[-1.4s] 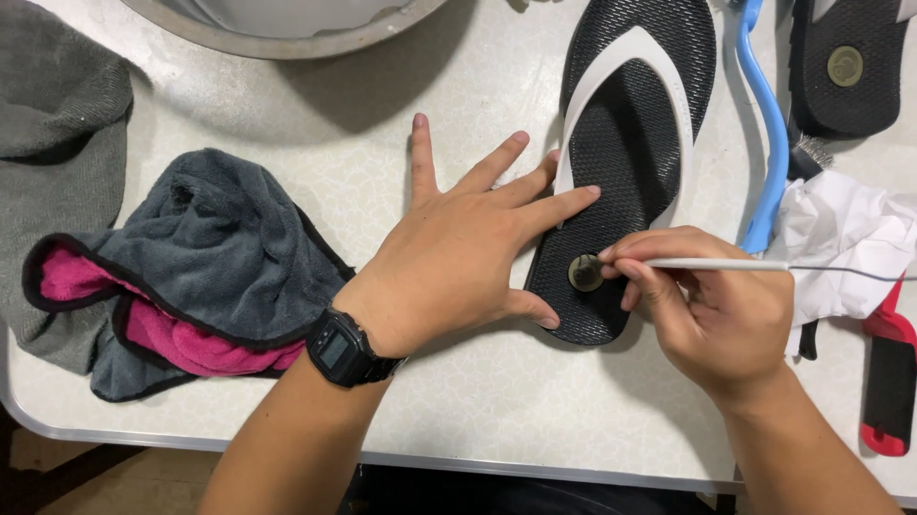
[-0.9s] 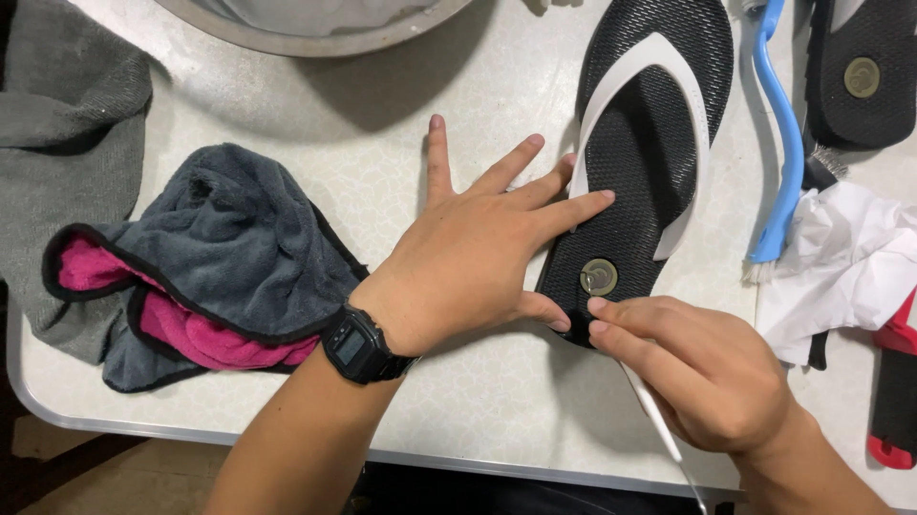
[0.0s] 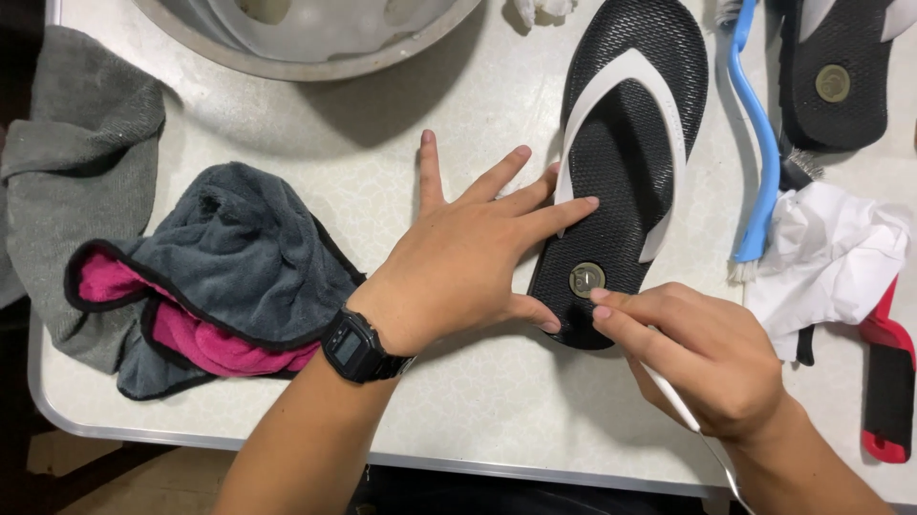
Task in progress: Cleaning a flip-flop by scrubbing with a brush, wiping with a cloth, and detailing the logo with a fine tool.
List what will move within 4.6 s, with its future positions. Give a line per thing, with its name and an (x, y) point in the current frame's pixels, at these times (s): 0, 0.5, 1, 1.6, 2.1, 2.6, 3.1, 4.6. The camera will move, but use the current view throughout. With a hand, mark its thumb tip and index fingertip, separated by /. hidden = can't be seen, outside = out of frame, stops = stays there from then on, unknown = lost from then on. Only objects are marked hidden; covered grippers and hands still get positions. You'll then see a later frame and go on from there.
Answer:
white-handled metal pick tool: (669, 393) (711, 384) (775, 290) (738, 317) (755, 300) (779, 271) (775, 281) (752, 359)
left hand: (560, 333)/(593, 199) (554, 345)/(595, 198) stops
right hand: (626, 319)/(601, 312) (642, 342)/(612, 332) (665, 287)/(666, 284) (645, 313)/(643, 307) (666, 307)/(656, 310) (688, 281)/(683, 285) (667, 277)/(662, 267) (662, 320)/(654, 315)

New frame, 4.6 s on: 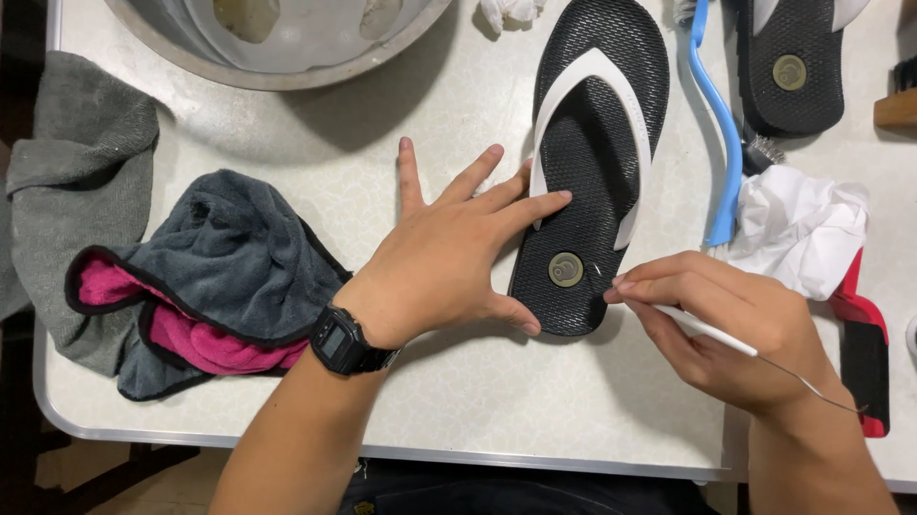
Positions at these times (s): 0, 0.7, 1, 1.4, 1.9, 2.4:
white-handled metal pick tool: (712, 333) (682, 205) (723, 203) (730, 199) (713, 238) (543, 178)
left hand: (538, 339)/(567, 191) (539, 340)/(568, 191) (538, 340)/(569, 192) (538, 339)/(570, 191) (468, 149)/(465, 106) (452, 211)/(459, 189)
right hand: (629, 302)/(621, 297) (617, 244)/(618, 240) (640, 237)/(640, 233) (639, 233)/(640, 238) (594, 260)/(610, 248) (482, 190)/(496, 199)

